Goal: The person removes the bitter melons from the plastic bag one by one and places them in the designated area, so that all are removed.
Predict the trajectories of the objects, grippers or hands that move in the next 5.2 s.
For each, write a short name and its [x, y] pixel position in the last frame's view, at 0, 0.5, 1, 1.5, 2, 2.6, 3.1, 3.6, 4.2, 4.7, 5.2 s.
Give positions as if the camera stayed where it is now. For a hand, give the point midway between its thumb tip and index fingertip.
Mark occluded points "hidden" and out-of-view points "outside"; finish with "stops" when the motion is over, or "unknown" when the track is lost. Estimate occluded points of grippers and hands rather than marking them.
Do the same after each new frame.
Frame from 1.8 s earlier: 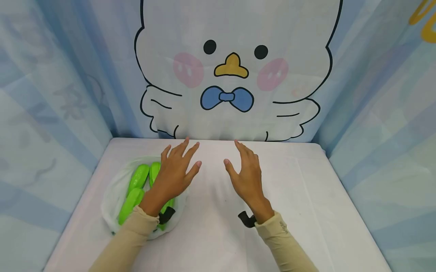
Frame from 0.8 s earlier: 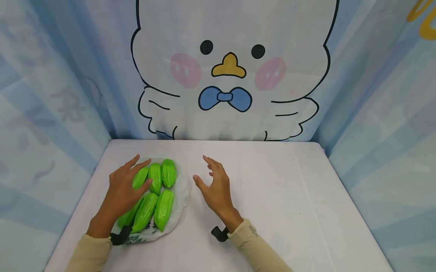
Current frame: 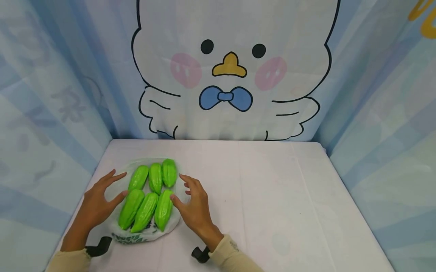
green bitter melon: [163, 209] [163, 209] [163, 209] [164, 208] [165, 203] [179, 186] [195, 174] [206, 170] [206, 173] stops
left hand: [129, 183] [122, 182] [119, 185] stops
right hand: [178, 184] [166, 195] [163, 200] [163, 203] [166, 200] [180, 182] [197, 170] [207, 166] [210, 169] [199, 169] [175, 182]

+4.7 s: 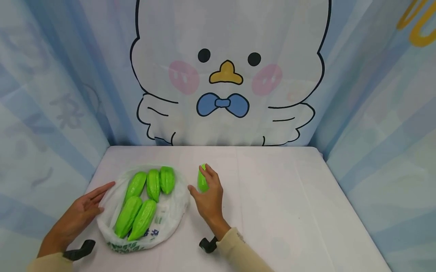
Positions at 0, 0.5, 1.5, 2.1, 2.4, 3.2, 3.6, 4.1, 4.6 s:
green bitter melon: [143, 220] [143, 220] [142, 221] [149, 217] [151, 214] [173, 193] [191, 183] [211, 176] [221, 173]
right hand: [196, 175] [173, 187] [144, 209] [147, 211] [148, 210] [173, 189] [190, 178] [211, 170] [220, 169]

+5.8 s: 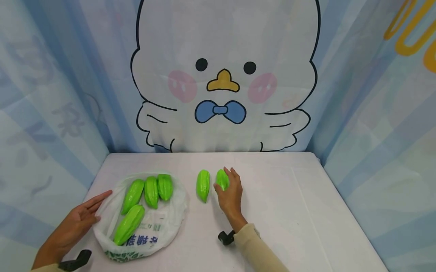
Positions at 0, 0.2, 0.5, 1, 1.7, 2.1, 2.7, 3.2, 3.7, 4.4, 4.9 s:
green bitter melon: [129, 224] [129, 224] [129, 224] [129, 224] [129, 224] [128, 225] [139, 219] [147, 213] [170, 204] [205, 188] [224, 182]
right hand: [220, 175] [212, 176] [197, 181] [169, 194] [136, 214] [131, 214] [136, 212] [144, 206] [169, 197] [205, 183] [224, 176]

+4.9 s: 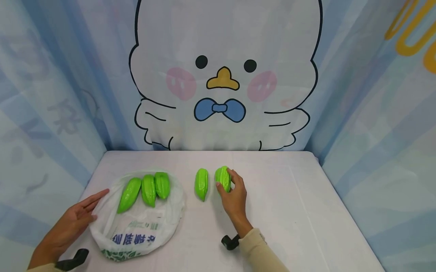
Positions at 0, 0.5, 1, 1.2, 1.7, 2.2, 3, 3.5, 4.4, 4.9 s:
green bitter melon: [223, 181] [238, 179] [244, 181] [245, 182] [253, 185] stops
right hand: [223, 175] [237, 173] [244, 175] [245, 176] [244, 173] [231, 171] [184, 180] [165, 186] [159, 182] [160, 184]

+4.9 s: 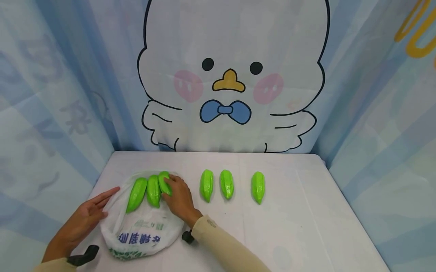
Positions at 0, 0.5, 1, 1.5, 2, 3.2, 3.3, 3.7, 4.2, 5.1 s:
green bitter melon: [166, 184] [167, 188] [179, 196] [191, 207] [201, 216] [200, 221] stops
right hand: [165, 184] [167, 189] [179, 196] [191, 207] [200, 215] [207, 221] [206, 219] [200, 215] [178, 206] [157, 190]

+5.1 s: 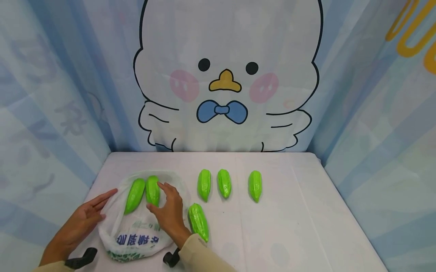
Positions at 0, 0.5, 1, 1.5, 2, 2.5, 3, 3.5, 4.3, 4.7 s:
green bitter melon: [153, 191] [152, 191] [152, 190] [152, 189] [148, 193] [158, 195] [183, 199] [209, 204] [224, 217] [226, 218]
right hand: [155, 191] [152, 188] [152, 188] [151, 186] [148, 191] [158, 194] [184, 198] [209, 203] [224, 216] [226, 217]

